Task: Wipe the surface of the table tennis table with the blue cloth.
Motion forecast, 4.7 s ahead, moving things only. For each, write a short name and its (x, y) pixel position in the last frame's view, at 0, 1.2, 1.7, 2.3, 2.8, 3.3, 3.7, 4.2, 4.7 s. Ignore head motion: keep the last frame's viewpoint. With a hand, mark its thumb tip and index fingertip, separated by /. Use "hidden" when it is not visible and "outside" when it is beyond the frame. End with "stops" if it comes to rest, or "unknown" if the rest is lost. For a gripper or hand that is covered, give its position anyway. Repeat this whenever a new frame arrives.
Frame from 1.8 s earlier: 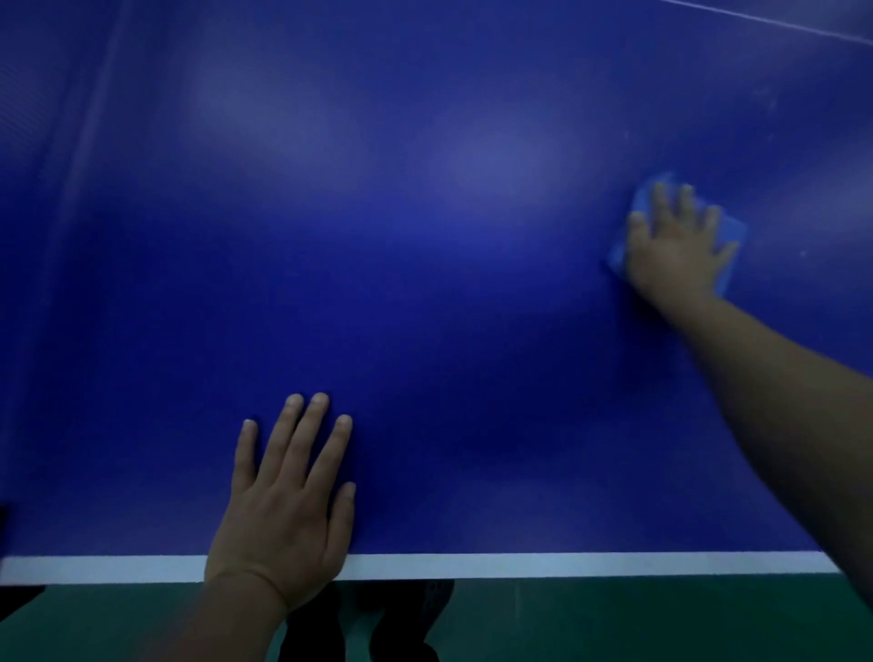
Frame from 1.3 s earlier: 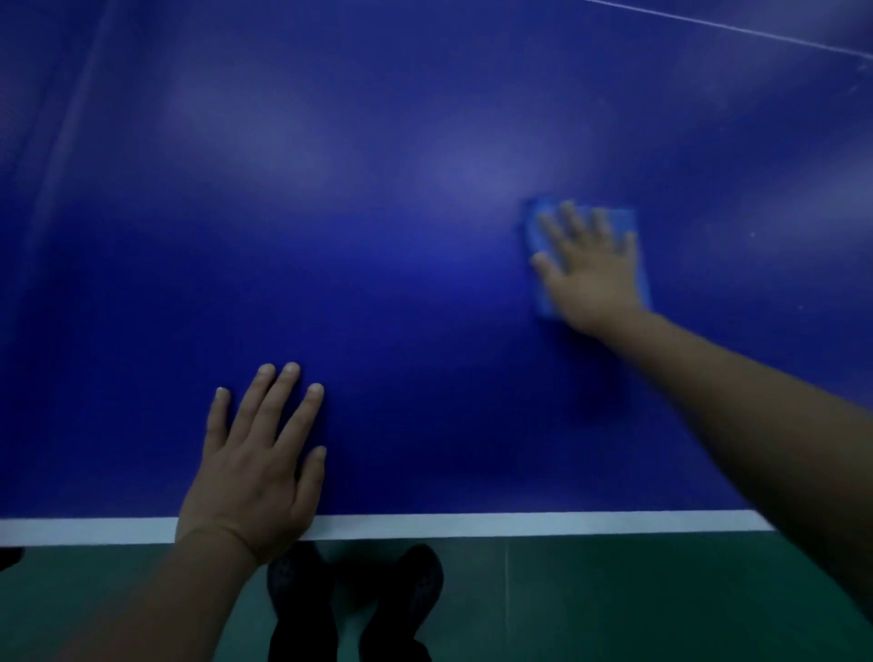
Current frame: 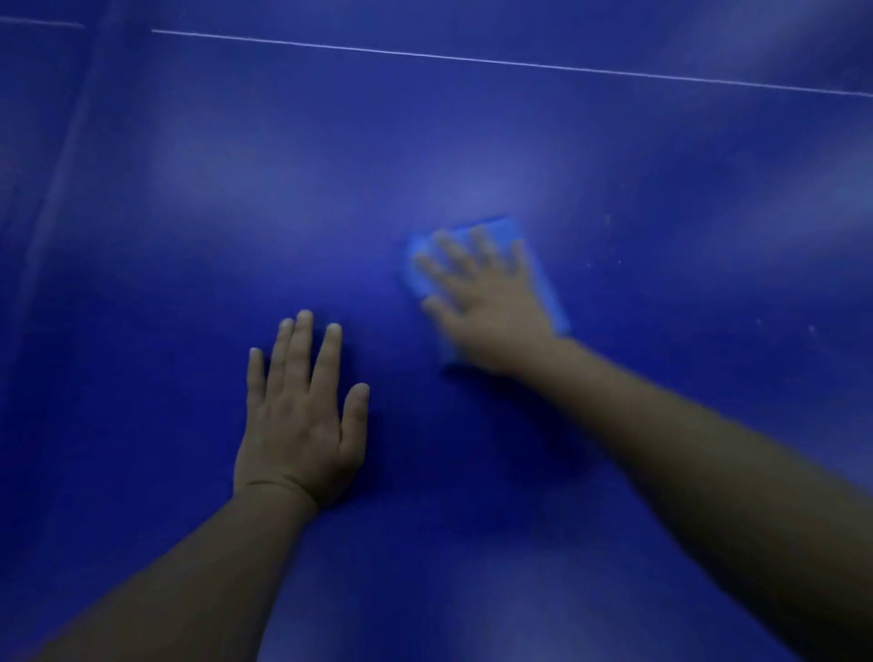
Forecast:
folded blue cloth: (486, 291) (507, 274) (482, 276) (492, 196) (517, 179) (540, 175) (478, 98) (408, 128) (289, 188)
left hand: (358, 383)/(329, 329) (355, 386)/(329, 339) (390, 274)/(340, 234) (393, 284)/(359, 251) (390, 286)/(356, 250) (388, 287)/(356, 253) (390, 288)/(356, 253) (389, 291)/(356, 255) (391, 297)/(359, 261)
right hand: (434, 304)/(426, 258) (457, 284)/(452, 240) (434, 300)/(417, 258) (443, 209)/(434, 173) (469, 167)/(480, 132) (486, 179)/(491, 146) (433, 89)/(439, 57) (362, 133)/(355, 95) (271, 225)/(227, 221)

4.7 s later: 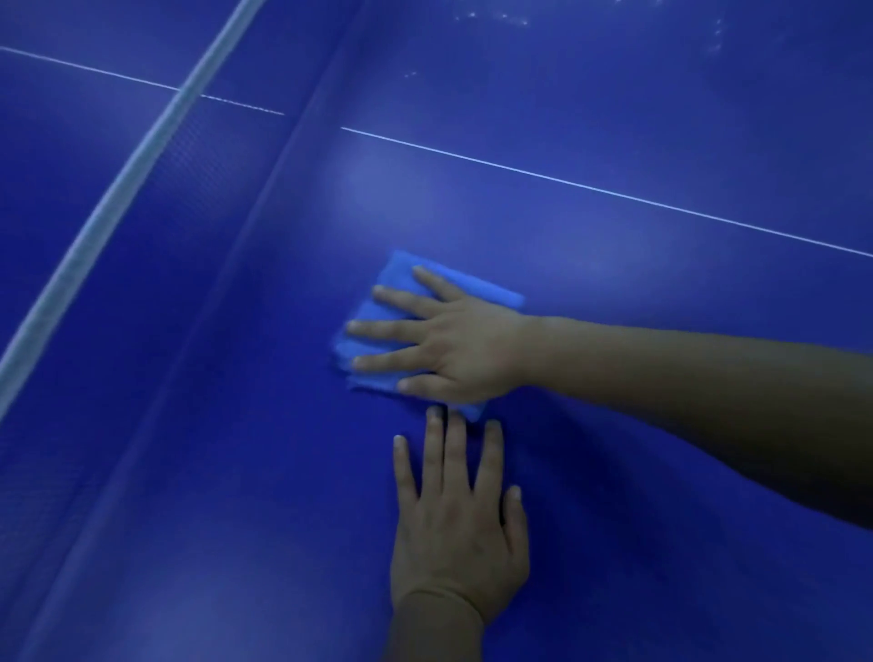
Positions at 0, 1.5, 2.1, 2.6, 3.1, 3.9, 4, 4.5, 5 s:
folded blue cloth: (428, 334) (767, 272) (844, 298) outside outside outside outside outside outside
left hand: (505, 492)/(478, 427) (506, 491)/(478, 425) (505, 487)/(477, 421) (509, 484)/(475, 419) (515, 486)/(479, 417) (518, 489)/(484, 419) (524, 520)/(488, 447) outside outside
right hand: (399, 377)/(358, 355) (716, 236)/(753, 212) (781, 277)/(795, 241) (840, 398)/(839, 343) (861, 363)/(865, 307) outside outside/(864, 657) outside outside

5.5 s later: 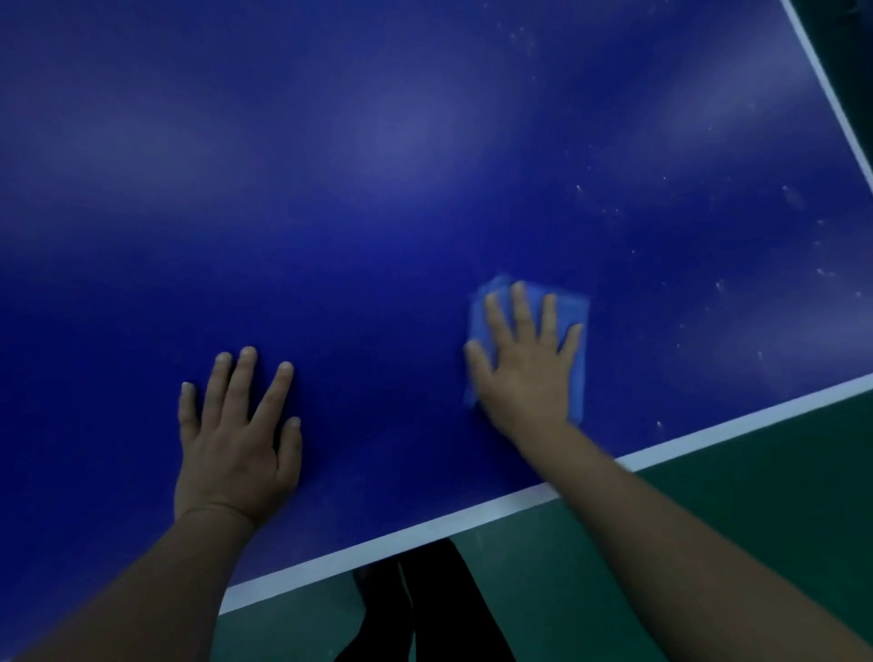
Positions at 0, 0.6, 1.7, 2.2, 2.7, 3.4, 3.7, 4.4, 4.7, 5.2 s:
folded blue cloth: (528, 352) (481, 412) (697, 358) (765, 368) (784, 367) (574, 404) (703, 271) (714, 275) (516, 311) (638, 198)
left hand: (290, 417)/(276, 365) (294, 419)/(287, 361) (505, 432)/(471, 374) (513, 426)/(483, 377) (511, 426)/(479, 377) (507, 422)/(468, 375) (508, 423)/(470, 382) stops
right hand: (473, 342)/(493, 296) (422, 415)/(430, 361) (655, 334)/(681, 297) (729, 338)/(755, 311) (749, 338)/(774, 311) (535, 429)/(519, 379) (662, 263)/(668, 226) (679, 267)/(684, 230) (478, 338)/(457, 294) (596, 192)/(607, 154)

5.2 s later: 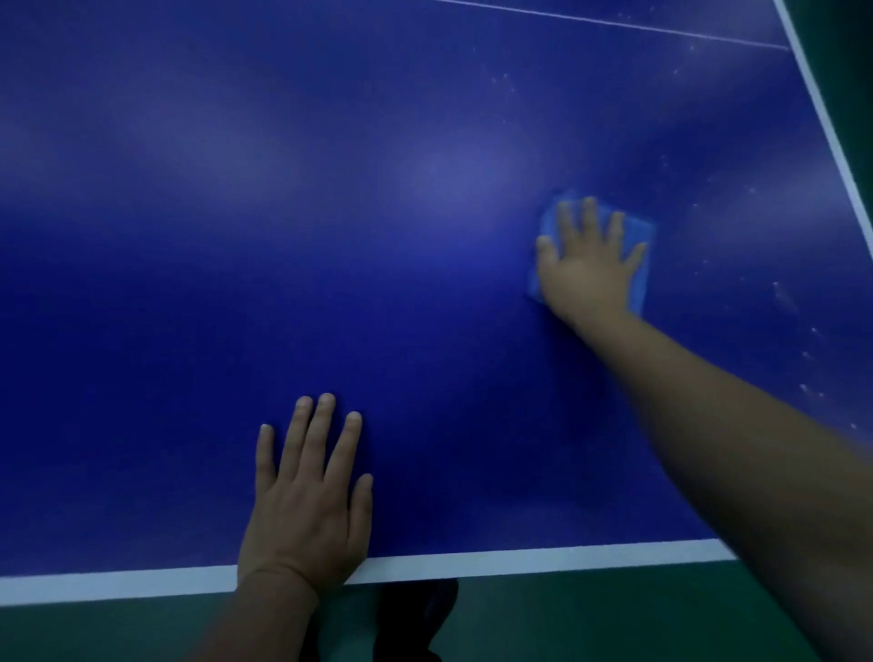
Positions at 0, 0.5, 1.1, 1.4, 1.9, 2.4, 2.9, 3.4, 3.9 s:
folded blue cloth: (591, 259) (623, 256) (620, 181) (532, 188) (576, 187) (570, 99) (590, 108) (375, 75) (453, 59)
left hand: (362, 476)/(347, 417) (358, 443)/(343, 402) (345, 177)/(315, 137) (345, 176)/(320, 135) (342, 171)/(320, 135) (344, 180)/(323, 152) (344, 184)/(324, 155) stops
right hand: (543, 243)/(566, 208) (579, 246)/(595, 212) (573, 165)/(594, 136) (485, 173)/(503, 138) (527, 181)/(543, 151) (531, 88)/(547, 63) (549, 98)/(564, 78) (333, 78)/(326, 45) (407, 51)/(418, 17)

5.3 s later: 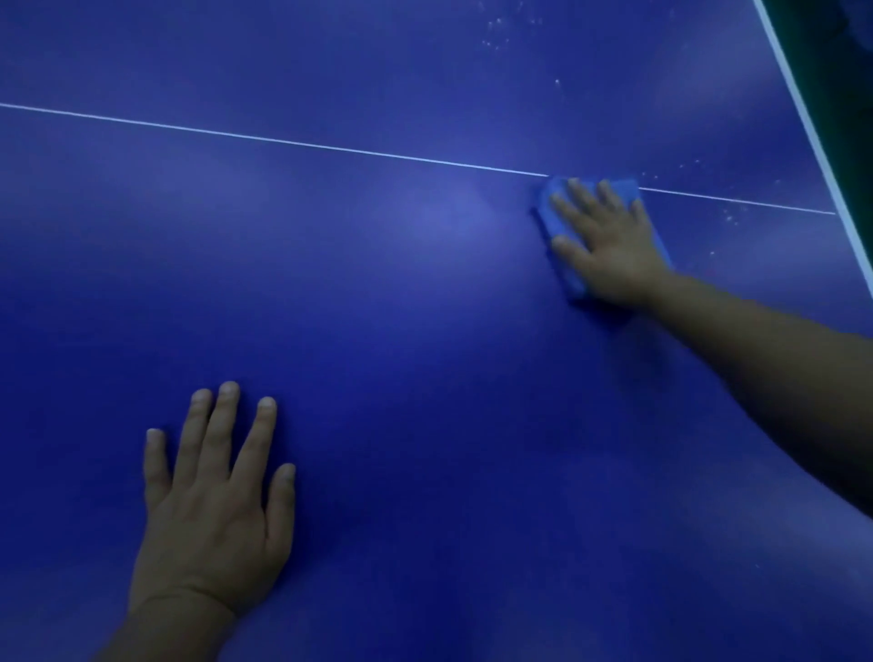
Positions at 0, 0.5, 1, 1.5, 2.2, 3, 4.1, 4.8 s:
folded blue cloth: (602, 239) (640, 316) (629, 419) (466, 476) (578, 464) (689, 446) outside outside
left hand: (282, 464)/(257, 403) (284, 464)/(258, 402) (285, 463)/(261, 401) (283, 464)/(261, 400) (282, 464)/(258, 400) (284, 454)/(261, 391) outside outside
right hand: (558, 240)/(559, 196) (586, 318)/(588, 267) (573, 440)/(559, 381) (460, 527)/(406, 495) (558, 521)/(510, 478) (627, 442)/(631, 376) outside/(732, 660) outside

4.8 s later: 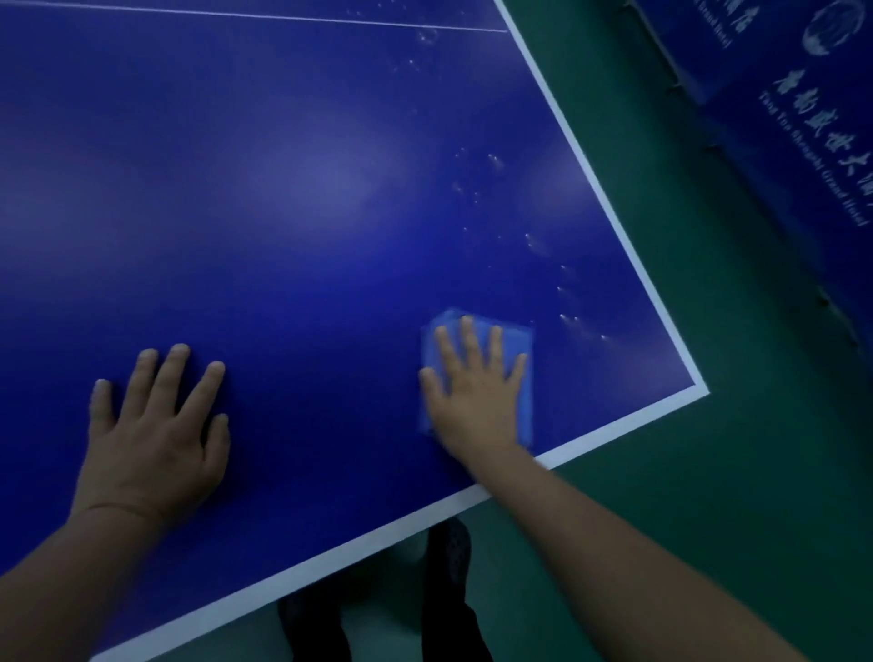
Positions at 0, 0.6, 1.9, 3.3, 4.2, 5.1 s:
folded blue cloth: (476, 381) (644, 364) (678, 372) (468, 369) (585, 290) (591, 256)
left hand: (217, 417)/(205, 366) (440, 435)/(402, 391) (438, 431)/(402, 388) (436, 424)/(389, 386) (432, 435)/(392, 395) (435, 437)/(394, 395)
right hand: (427, 369)/(442, 326) (606, 338)/(624, 311) (642, 370)/(645, 332) (427, 394)/(407, 349) (546, 296)/(541, 261) (558, 253)/(562, 221)

